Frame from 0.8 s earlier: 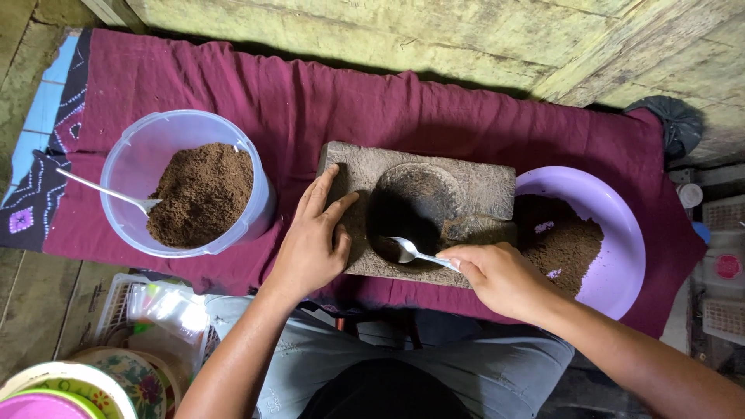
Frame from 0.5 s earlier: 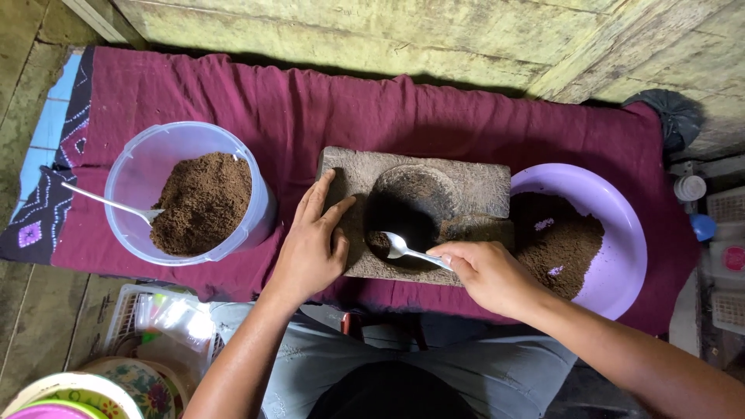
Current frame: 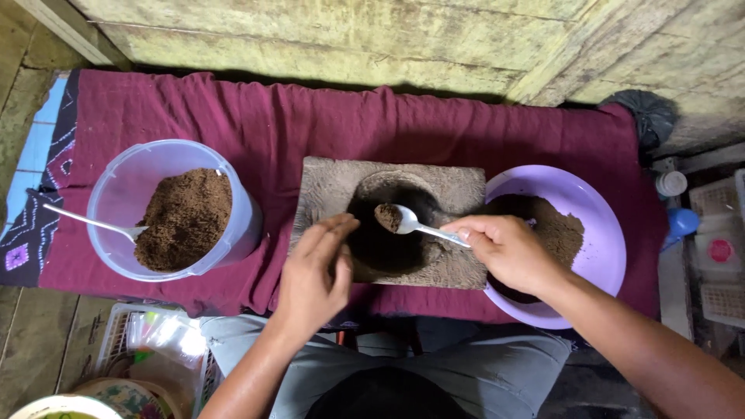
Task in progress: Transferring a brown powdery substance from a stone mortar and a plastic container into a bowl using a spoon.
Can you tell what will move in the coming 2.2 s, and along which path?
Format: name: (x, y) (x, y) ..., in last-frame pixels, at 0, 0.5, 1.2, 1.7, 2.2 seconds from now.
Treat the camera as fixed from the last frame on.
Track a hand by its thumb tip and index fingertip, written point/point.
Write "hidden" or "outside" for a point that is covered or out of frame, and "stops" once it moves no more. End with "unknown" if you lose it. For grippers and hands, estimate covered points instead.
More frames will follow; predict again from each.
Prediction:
metal spoon (shorter, used for scooping): (424, 228) (577, 241) (563, 291) (573, 278) (575, 281)
left hand: (342, 250)/(360, 225) (493, 209)/(511, 195) (512, 301)/(526, 277) (522, 320)/(509, 307) (532, 297)/(524, 295)
right hand: (466, 236)/(447, 234) (636, 273)/(612, 258) (586, 302)/(584, 301) (588, 285)/(595, 273) (615, 286)/(620, 271)

